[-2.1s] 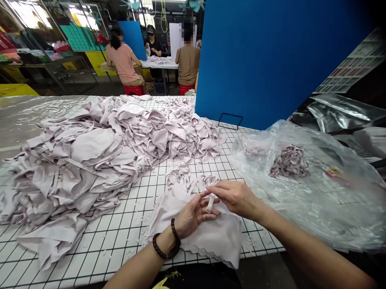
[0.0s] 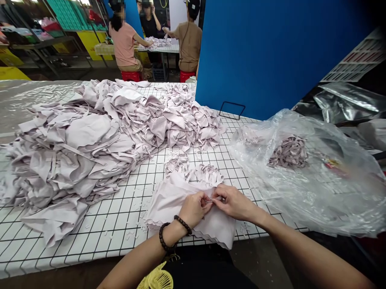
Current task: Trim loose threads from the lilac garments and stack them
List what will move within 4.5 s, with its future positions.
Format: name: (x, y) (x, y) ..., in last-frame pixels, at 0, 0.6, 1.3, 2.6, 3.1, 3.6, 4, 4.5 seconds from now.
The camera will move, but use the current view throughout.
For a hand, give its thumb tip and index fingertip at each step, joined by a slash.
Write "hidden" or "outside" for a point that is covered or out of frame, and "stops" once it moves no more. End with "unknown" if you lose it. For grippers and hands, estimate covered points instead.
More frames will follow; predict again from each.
lilac scalloped garment with straps: (191, 209) (191, 208) (199, 209) (197, 212) (197, 213) (196, 214) (196, 210) (198, 210)
left hand: (214, 203)/(210, 203) (214, 200)/(212, 197) (175, 182)/(177, 177) (176, 164)/(183, 164) (178, 164)/(184, 166) (178, 164)/(183, 166) (178, 170)/(183, 171) (185, 195)/(180, 188)
right hand: (216, 199)/(217, 203) (224, 189)/(216, 190) (176, 168)/(171, 169) (184, 183)/(185, 187) (180, 189)/(185, 189) (176, 190)/(185, 193) (182, 178)/(187, 182) (180, 188)/(189, 190)

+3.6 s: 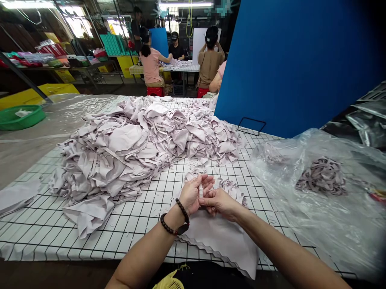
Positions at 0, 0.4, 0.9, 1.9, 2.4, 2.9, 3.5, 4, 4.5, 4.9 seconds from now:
lilac scalloped garment with straps: (216, 230) (216, 225) (217, 227) (218, 228) (219, 224) (208, 217) stops
lilac scalloped garment with straps: hidden hidden hidden hidden hidden (181, 145) (210, 163) (211, 159) (204, 159) (211, 158)
left hand: (201, 175)/(206, 177) (202, 180)/(205, 183) (205, 207)/(200, 199) (204, 205)/(200, 203) (193, 200)/(191, 186) (170, 183)/(172, 179) (196, 167)/(198, 158) (205, 162)/(203, 162) (202, 146)/(202, 152) (204, 157)/(202, 145)
right hand: (199, 201)/(207, 205) (205, 189)/(209, 194) (202, 199)/(210, 202) (206, 202)/(211, 206) (205, 175)/(209, 176) (174, 147)/(178, 151) (237, 162)/(233, 159) (217, 151)/(219, 154) (206, 160)/(212, 153) (222, 148)/(221, 149)

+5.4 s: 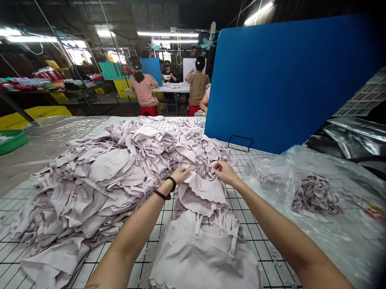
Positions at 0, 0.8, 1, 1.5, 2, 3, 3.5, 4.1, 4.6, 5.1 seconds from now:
lilac scalloped garment with straps: (203, 193) (213, 183) (214, 181) (208, 162) (205, 179) (211, 175) (219, 173) (207, 265) (209, 284) (206, 263)
left hand: (194, 169)/(192, 172) (202, 212)/(199, 206) (195, 195)/(190, 195) (185, 165)/(176, 165) (174, 170)/(163, 170) (172, 164)/(162, 161) (184, 153)/(183, 154) (157, 266)/(167, 260) outside (226, 272)/(234, 256)
right hand: (214, 174)/(213, 171) (225, 163)/(222, 160) (234, 158)/(229, 158) (240, 152)/(235, 155) (238, 169)/(250, 171) (253, 163)/(259, 167) (259, 166)/(261, 163) outside (254, 273)/(249, 270) (227, 222)/(235, 228)

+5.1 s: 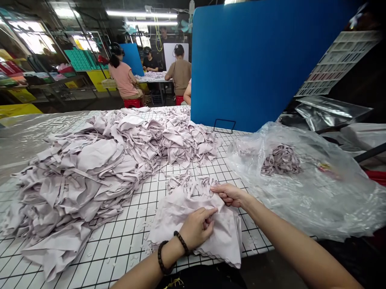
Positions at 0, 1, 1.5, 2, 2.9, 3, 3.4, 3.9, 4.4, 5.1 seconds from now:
lilac scalloped garment with straps: (196, 221) (195, 223) (195, 222) (194, 224) (194, 224) (193, 225) (194, 225) (196, 221) (188, 219) (194, 223)
left hand: (212, 223)/(218, 211) (211, 204)/(215, 208) (220, 221)/(218, 231) (211, 215)/(208, 214) (211, 215)/(210, 221) (211, 216)/(210, 221) (197, 208)/(196, 208) (188, 204)/(191, 201) (174, 197)/(182, 189) (194, 207)/(195, 217)
right hand: (212, 189)/(219, 193) (217, 193)/(208, 188) (218, 219)/(218, 223) (211, 208)/(213, 214) (213, 219)/(211, 218) (216, 214)/(215, 215) (180, 182)/(185, 185) (183, 163)/(182, 167) (181, 169)/(177, 168) (190, 213)/(188, 213)

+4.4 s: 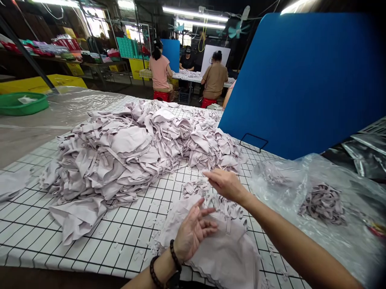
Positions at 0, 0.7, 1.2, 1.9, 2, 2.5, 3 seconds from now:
lilac scalloped garment with straps: (210, 237) (215, 244) (213, 243) (212, 243) (212, 243) (212, 243) (214, 241)
left hand: (197, 206)/(204, 199) (218, 225)/(214, 235) (199, 222)/(197, 216) (198, 221)/(196, 220) (198, 221)/(196, 221) (198, 221)/(196, 222) (195, 218)/(190, 205)
right hand: (209, 178)/(204, 176) (215, 232)/(210, 229) (202, 213)/(203, 216) (196, 215)/(198, 219) (197, 215)/(198, 219) (207, 210)/(201, 210) (209, 194)/(208, 179)

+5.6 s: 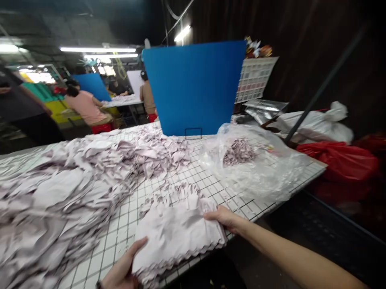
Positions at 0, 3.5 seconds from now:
lilac scalloped garment with straps: (178, 229) (259, 158)
stack of lilac garments: (179, 236) (257, 166)
left hand: (150, 237)/(156, 239) (242, 163)/(242, 167)
right hand: (205, 218)/(202, 214) (264, 198)/(262, 184)

